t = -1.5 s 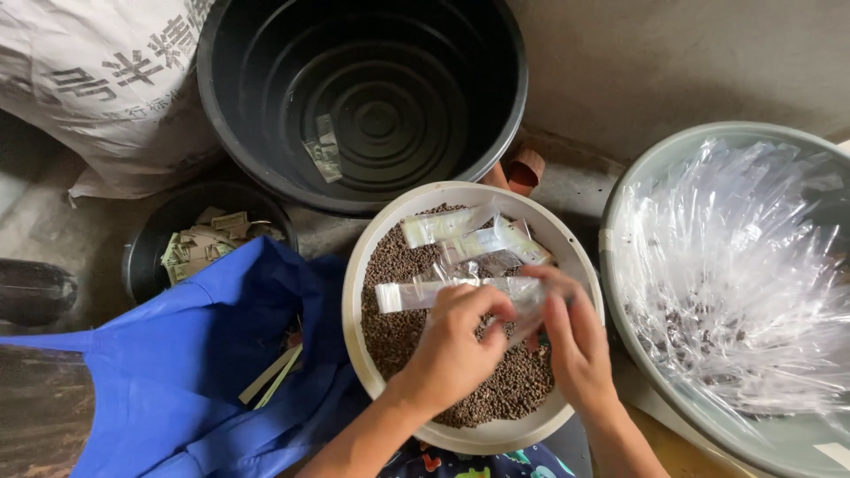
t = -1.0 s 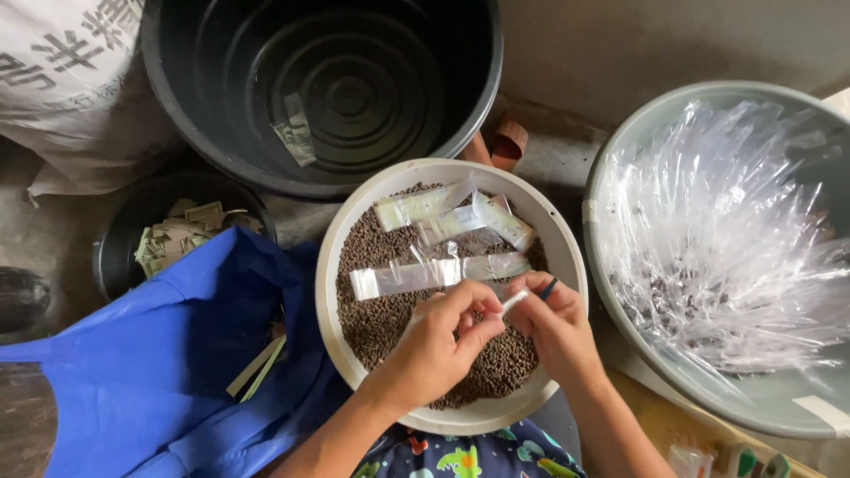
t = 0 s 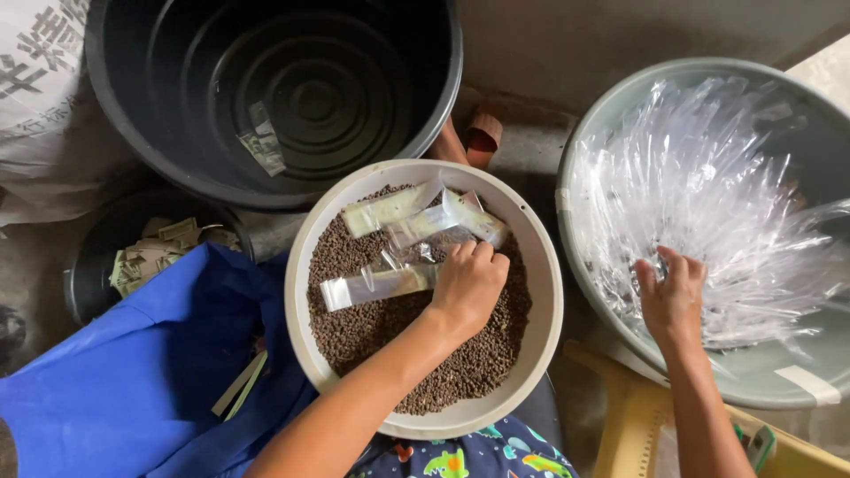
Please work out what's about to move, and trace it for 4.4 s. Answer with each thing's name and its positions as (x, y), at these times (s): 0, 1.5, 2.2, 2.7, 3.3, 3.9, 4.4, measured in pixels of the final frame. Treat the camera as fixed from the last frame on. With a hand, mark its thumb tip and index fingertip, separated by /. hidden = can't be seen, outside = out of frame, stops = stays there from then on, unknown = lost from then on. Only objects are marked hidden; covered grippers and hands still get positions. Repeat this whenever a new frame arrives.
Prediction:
small blue spoon: hidden (456, 288) (518, 282) (585, 277) (504, 287) (532, 315) (554, 337)
clear plastic sleeve: hidden (402, 327) (445, 298) (485, 280) (473, 288) (476, 290) (474, 247)
left hand: (486, 273)/(493, 266) (434, 368)/(365, 337) (465, 307)/(433, 284) (448, 267)/(455, 273) (468, 282)/(469, 266) (481, 275)/(482, 283) (428, 174)/(430, 181)
right hand: (640, 266)/(660, 254) (447, 303)/(451, 314) (475, 312)/(462, 292) (550, 277)/(542, 283) (481, 291)/(476, 294) (480, 304)/(470, 294) (522, 321)/(515, 324)

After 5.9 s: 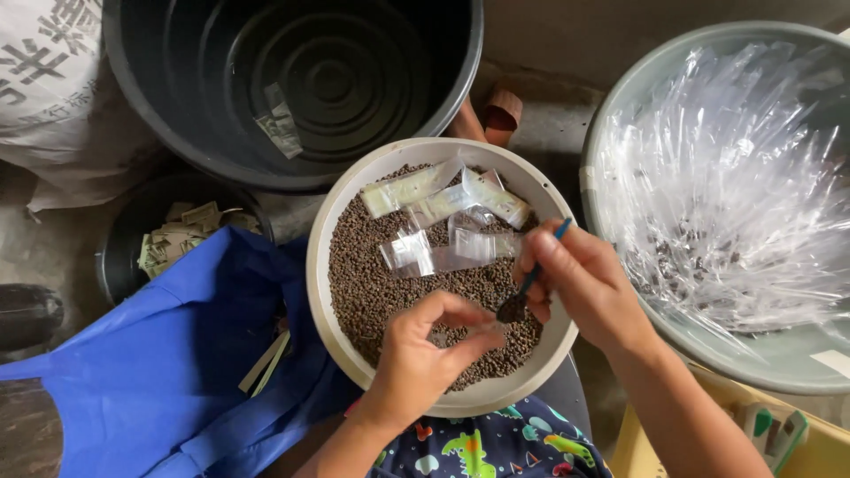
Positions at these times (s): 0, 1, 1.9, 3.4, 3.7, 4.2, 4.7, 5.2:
small blue spoon: (531, 275) (583, 309) (539, 258) hidden hidden (546, 269) (525, 267) (528, 272)
clear plastic sleeve: (483, 329) (483, 267) (499, 278) hidden hidden hidden hidden hidden
clear plastic sleeve: hidden hidden hidden hidden (434, 281) (498, 309) (502, 262) (485, 272)
left hand: (500, 345)/(488, 324) (451, 253)/(454, 257) (485, 286)/(498, 274) (530, 269)/(545, 259) (441, 307)/(370, 274) (514, 326)/(497, 281) (511, 275)/(508, 245) (497, 270)/(492, 247)
right hand: (544, 240)/(528, 264) (539, 313)/(537, 308) (509, 257)/(519, 258) (502, 276)/(485, 262) (475, 304)/(465, 312) (576, 249)/(552, 266) (501, 284)/(492, 259) (492, 275)/(491, 275)

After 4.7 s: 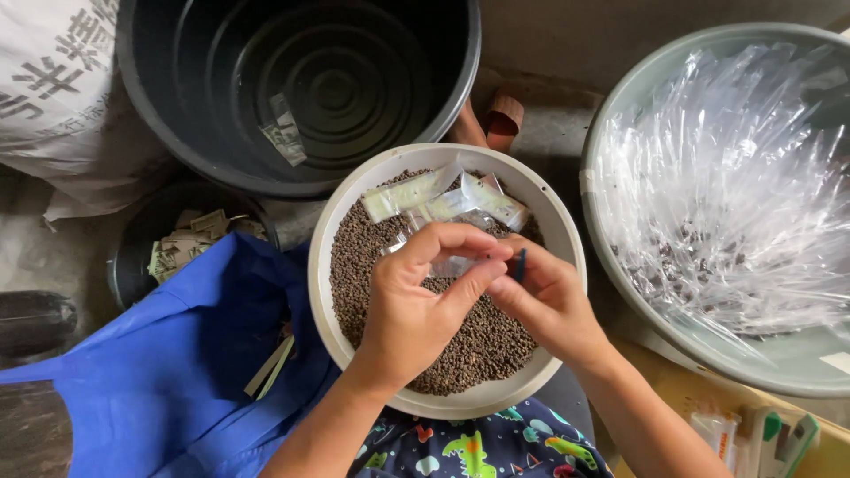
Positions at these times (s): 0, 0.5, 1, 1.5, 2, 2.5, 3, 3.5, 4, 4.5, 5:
small blue spoon: (519, 267) (522, 272) (493, 261) (511, 266) (580, 246) (671, 219) (595, 247) (540, 268) (506, 276) (470, 285) (434, 295)
clear plastic sleeve: (494, 263) (478, 273) (475, 312) (464, 307) (495, 275) (539, 250) (502, 263) (501, 278) (456, 257) hidden hidden
left hand: (501, 276)/(497, 246) (488, 271)/(483, 248) (485, 349)/(462, 337) (472, 332)/(451, 316) (492, 294)/(471, 263) (481, 294)/(485, 310) (484, 293)/(498, 270) (492, 302)/(486, 284) (411, 195)/(414, 205) (496, 254)/(499, 253) (494, 296)/(481, 285)
right hand: (495, 285)/(485, 260) (486, 276)/(486, 276) (477, 290)/(465, 276) (519, 233)/(507, 252) (490, 293)/(477, 274) (631, 210)/(631, 222) (524, 254)/(503, 232) (512, 277)/(507, 274) (492, 305)/(487, 320) (686, 243)/(703, 227) (471, 295)/(459, 278)

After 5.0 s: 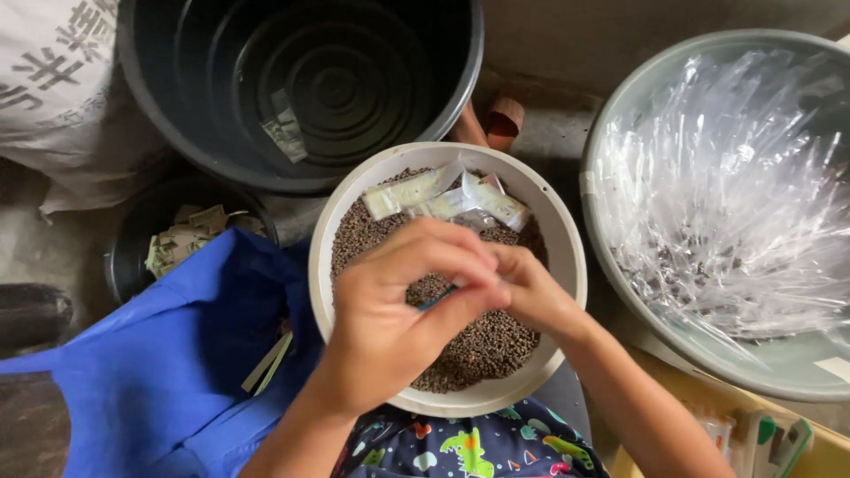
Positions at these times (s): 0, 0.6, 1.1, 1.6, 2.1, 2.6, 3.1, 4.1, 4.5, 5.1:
small blue spoon: (438, 297) (533, 273) (548, 291) (562, 309) (526, 275) (532, 294) (577, 304) (538, 279) (519, 268) (510, 314)
clear plastic sleeve: hidden (486, 336) (478, 285) (486, 274) (485, 299) (477, 303) (494, 226) hidden hidden hidden
clear plastic sleeve: hidden hidden hidden hidden hidden hidden hidden (423, 347) (470, 339) (507, 292)
left hand: (504, 300)/(492, 288) (505, 349)/(488, 330) (490, 312)/(450, 285) (444, 246)/(453, 252) (473, 298)/(487, 291) (473, 315)/(482, 291) (440, 155)/(446, 159) (430, 367)/(374, 337) (487, 350)/(472, 337) (499, 315)/(470, 298)
right hand: (475, 299)/(462, 281) (543, 238)/(528, 260) (458, 342)/(437, 330) (546, 310)/(530, 309) (499, 273)/(517, 276) (499, 295)/(492, 299) (550, 296)/(546, 296) (463, 295)/(461, 302) (531, 232)/(517, 255) (494, 329)/(483, 297)

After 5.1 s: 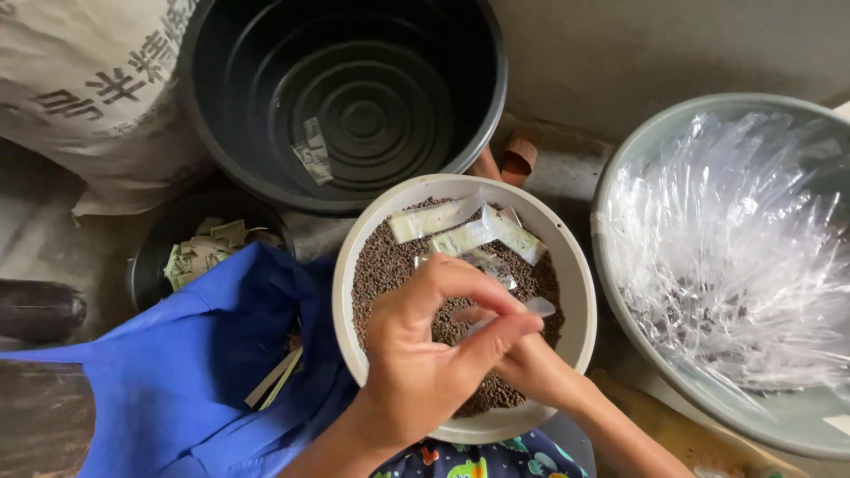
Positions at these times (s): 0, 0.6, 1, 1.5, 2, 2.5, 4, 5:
small blue spoon: (526, 333) (515, 379) (521, 286) (540, 335) hidden hidden hidden hidden
clear plastic sleeve: (529, 309) (456, 309) (483, 313) (496, 339) (485, 304) hidden hidden hidden
clear plastic sleeve: hidden hidden hidden hidden hidden (472, 267) (453, 349) (508, 297)
left hand: (529, 326)/(506, 308) (444, 270)/(452, 257) (475, 308)/(486, 304) (491, 325)/(492, 317) (434, 239)/(444, 241) (494, 264)/(511, 270) (480, 370)/(450, 356) (518, 319)/(496, 290)
right hand: (509, 348)/(499, 315) (499, 374)/(467, 369) (498, 282)/(512, 280) (512, 341)/(518, 364) (527, 367)/(522, 371) (693, 259)/(703, 252) (484, 288)/(475, 283) (478, 364)/(472, 360)

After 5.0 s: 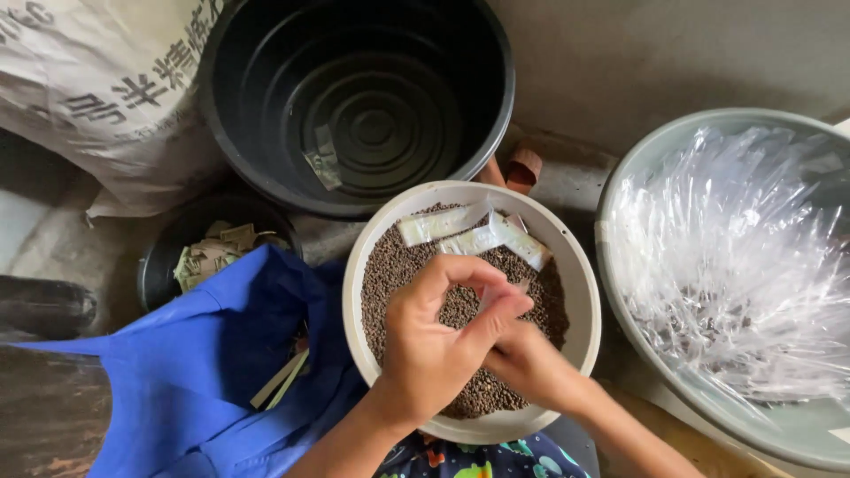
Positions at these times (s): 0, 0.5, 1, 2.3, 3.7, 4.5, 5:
small blue spoon: hidden (699, 285) (576, 377) (531, 352) (520, 299) (581, 267) (647, 281)
clear plastic sleeve: (511, 292) (605, 298) (547, 312) (414, 280) hidden hidden hidden
long bundle of plastic sleeves: (442, 223) (442, 223) (442, 223) (442, 223) (478, 240) (498, 267) (476, 247)
left hand: (522, 309)/(500, 280) (561, 321)/(566, 333) (548, 281)/(561, 275) (340, 231)/(358, 239) (512, 278)/(490, 276) (456, 289)/(455, 294) (486, 236)/(498, 239)
right hand: (482, 360)/(476, 357) (666, 281)/(656, 289) (575, 380)/(550, 364) (519, 352)/(517, 355) (525, 297)/(523, 297) (555, 247)/(551, 253) (653, 256)/(618, 251)

